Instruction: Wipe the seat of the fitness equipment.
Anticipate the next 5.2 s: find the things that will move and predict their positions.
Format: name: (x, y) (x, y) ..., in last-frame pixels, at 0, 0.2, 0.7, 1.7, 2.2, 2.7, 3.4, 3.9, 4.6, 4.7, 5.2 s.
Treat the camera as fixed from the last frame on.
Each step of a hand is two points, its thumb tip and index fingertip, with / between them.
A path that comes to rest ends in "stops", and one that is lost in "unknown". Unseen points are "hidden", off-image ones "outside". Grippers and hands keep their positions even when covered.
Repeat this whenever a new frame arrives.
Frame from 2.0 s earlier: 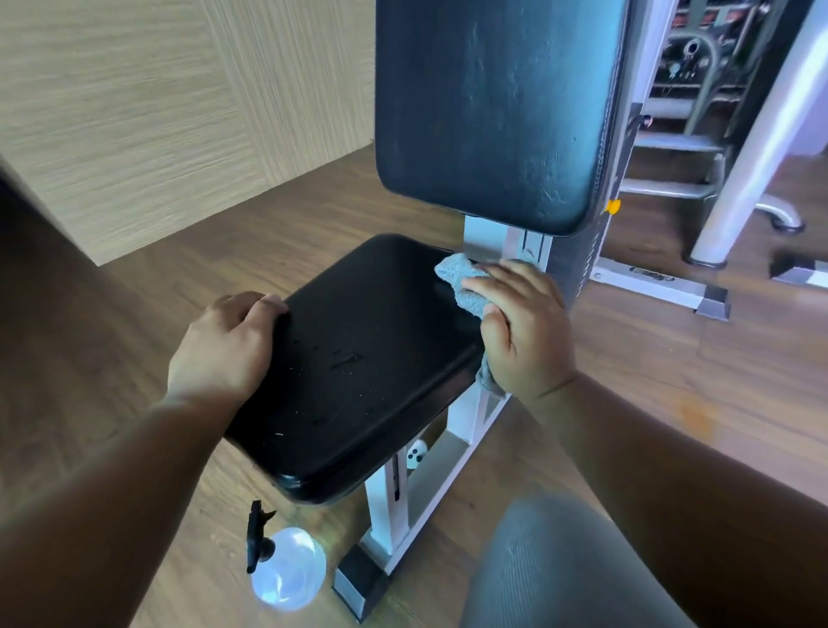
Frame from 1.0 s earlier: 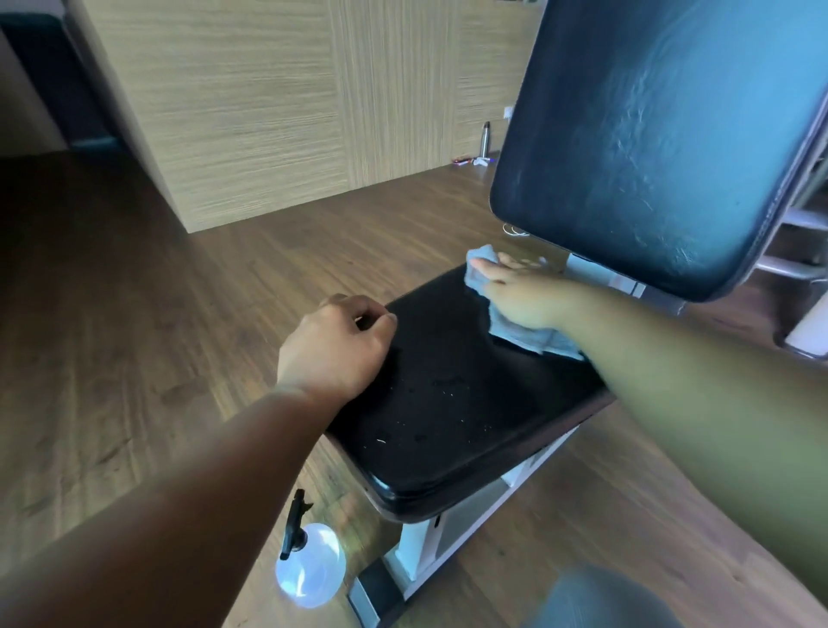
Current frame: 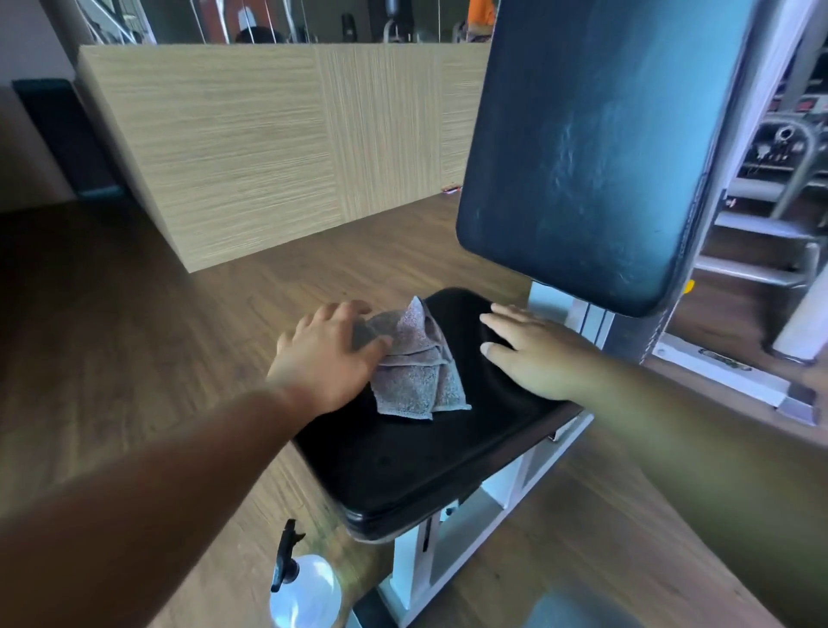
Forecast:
gray towel: (411, 363) (413, 374) (388, 358) (327, 410) (344, 465) (413, 459) (444, 425) (483, 369) (484, 321) (471, 317) (481, 335)
left hand: (400, 333)/(383, 309) (468, 328)/(427, 311) (444, 307)/(403, 307) (375, 336)/(349, 359) (426, 424)/(409, 373) (437, 554)/(419, 396) (458, 510)/(432, 380) (528, 450)/(479, 345) (376, 373)/(358, 348) (373, 368)/(356, 345) (363, 358)/(358, 349)
right hand: (485, 341)/(479, 312) (488, 337)/(484, 304) (498, 334)/(482, 308) (503, 334)/(480, 310) (506, 332)/(484, 321) (507, 335)/(482, 311) (512, 334)/(488, 323) (516, 324)/(487, 317) (456, 342)/(454, 318) (425, 335)/(425, 310) (450, 332)/(452, 305)

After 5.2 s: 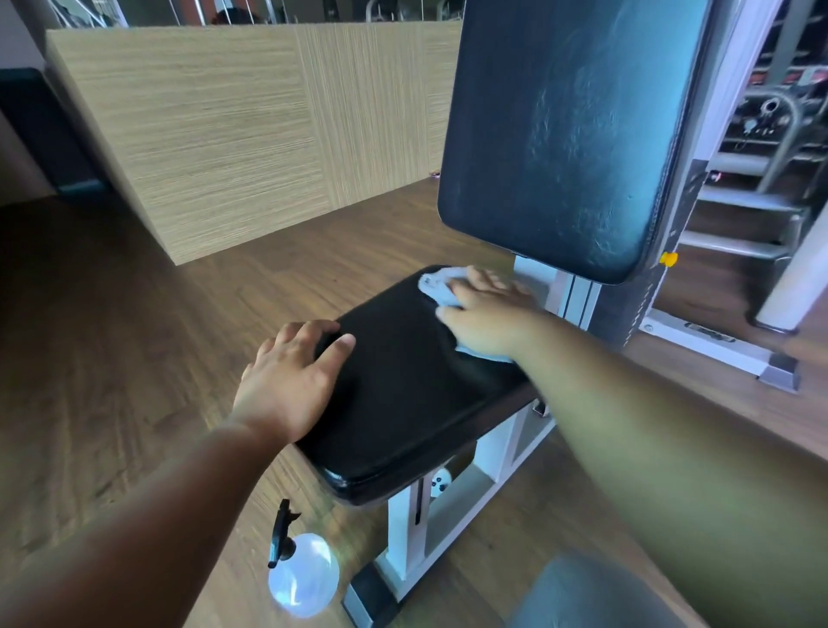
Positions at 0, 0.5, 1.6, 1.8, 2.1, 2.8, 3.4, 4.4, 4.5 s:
gray towel: (463, 308) (481, 311) (413, 294) (399, 340) (439, 295) (437, 312) (370, 325) (475, 370) (483, 362)
left hand: (345, 333)/(341, 325) (349, 329)/(343, 323) (358, 350)/(320, 303) (359, 351)/(306, 289) (347, 342)/(310, 290) (486, 317)/(430, 285) (398, 333)/(354, 346) (501, 416)/(492, 325) (516, 394)/(503, 312)
right hand: (431, 306)/(434, 280) (477, 295)/(462, 275) (378, 308)/(367, 293) (388, 342)/(358, 323) (418, 293)/(401, 284) (486, 315)/(478, 287) (491, 317)/(484, 284) (504, 309)/(482, 292) (504, 305)/(481, 290)

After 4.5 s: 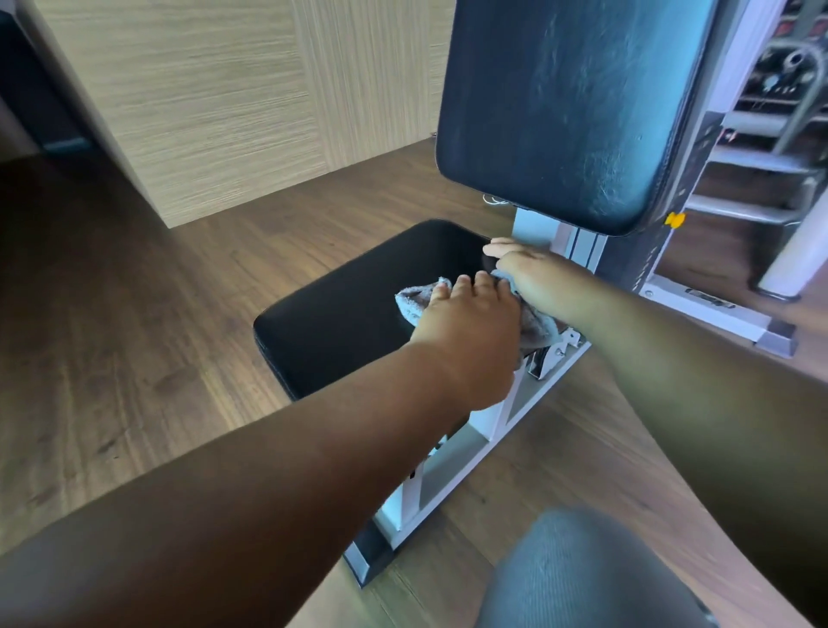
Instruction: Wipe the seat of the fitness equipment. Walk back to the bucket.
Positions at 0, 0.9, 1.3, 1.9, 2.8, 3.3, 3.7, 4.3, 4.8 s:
gray towel: (479, 317) (498, 306) (479, 305) (467, 296) (489, 303) (436, 298) (438, 331) (663, 289) hidden
left hand: (512, 349)/(502, 266) (499, 321)/(466, 250) (382, 302)/(368, 269) (366, 305)/(364, 272) (368, 307)/(365, 276) (368, 299)/(362, 276) (367, 314)/(357, 278) (412, 303)/(405, 304) unknown
right hand: (503, 259)/(479, 245) (512, 237)/(495, 203) (443, 262)/(446, 229) (440, 259)/(430, 235) (459, 260)/(439, 238) (415, 272)/(405, 252) (420, 306)/(412, 294) (660, 190)/(629, 243) unknown

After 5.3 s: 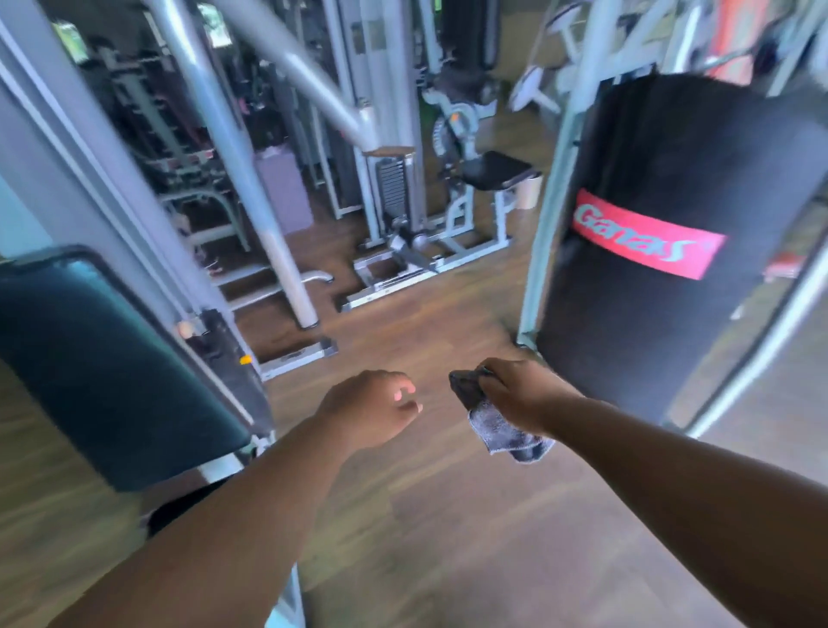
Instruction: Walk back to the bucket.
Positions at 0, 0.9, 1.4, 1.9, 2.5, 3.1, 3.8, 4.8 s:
gray towel: (499, 421) outside outside outside outside outside outside outside
left hand: (433, 400)/(424, 390) outside outside outside outside outside outside outside
right hand: (491, 375)/(497, 385) outside outside outside outside outside outside outside

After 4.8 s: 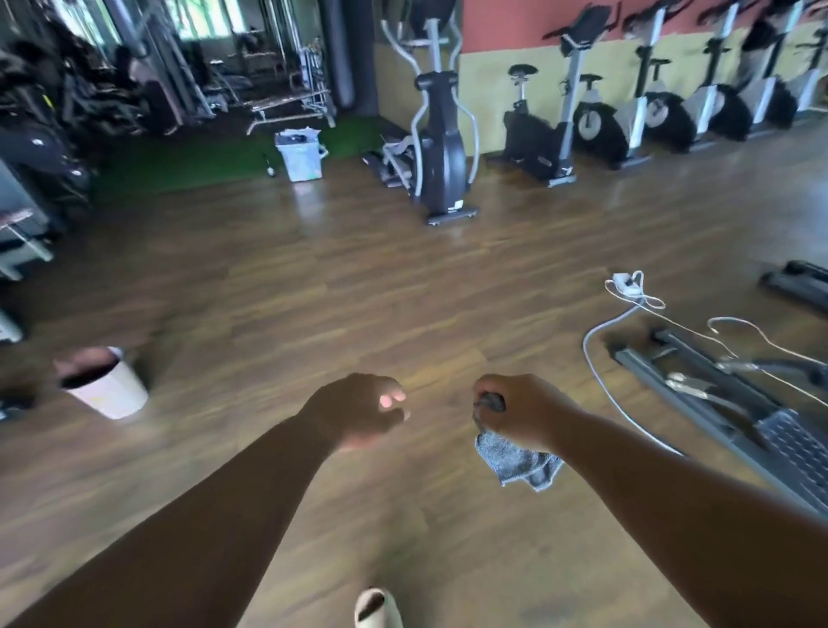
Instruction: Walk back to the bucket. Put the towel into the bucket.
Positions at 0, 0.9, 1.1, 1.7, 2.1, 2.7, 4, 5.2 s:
gray towel: (515, 456) (369, 215) (335, 204) (261, 178) (225, 166) (118, 185) outside outside
left hand: (405, 405)/(403, 395) (318, 212)/(316, 214) (287, 206)/(284, 208) (216, 175)/(215, 178) (187, 168)/(184, 171) (81, 192)/(77, 197) outside outside
right hand: (483, 405)/(479, 401) (352, 205)/(351, 204) (316, 195)/(314, 195) (245, 169)/(245, 170) (208, 160)/(207, 162) (98, 184)/(96, 185) outside outside

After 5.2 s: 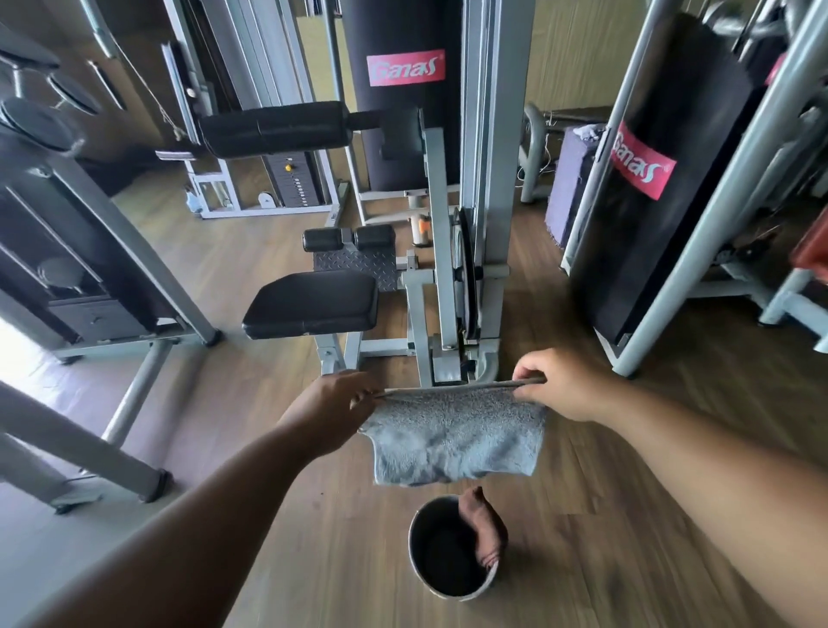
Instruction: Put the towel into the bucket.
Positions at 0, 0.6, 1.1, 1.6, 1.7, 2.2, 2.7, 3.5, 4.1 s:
gray towel: (453, 433) (509, 431) (608, 419) (593, 402) (583, 394) (512, 501) (456, 536) (464, 602) (463, 596)
left hand: (373, 398)/(381, 397) (491, 349)/(503, 355) (543, 413)/(553, 383) (550, 383)/(559, 362) (542, 382)/(546, 352) (468, 493)/(470, 489) (431, 533)/(433, 530) outside (444, 595)/(441, 596)
right hand: (513, 393)/(523, 389) (511, 383)/(512, 374) (597, 374)/(608, 372) (622, 364)/(616, 347) (616, 365)/(602, 349) (535, 473)/(537, 472) (482, 524)/(483, 525) outside (484, 590)/(481, 594)

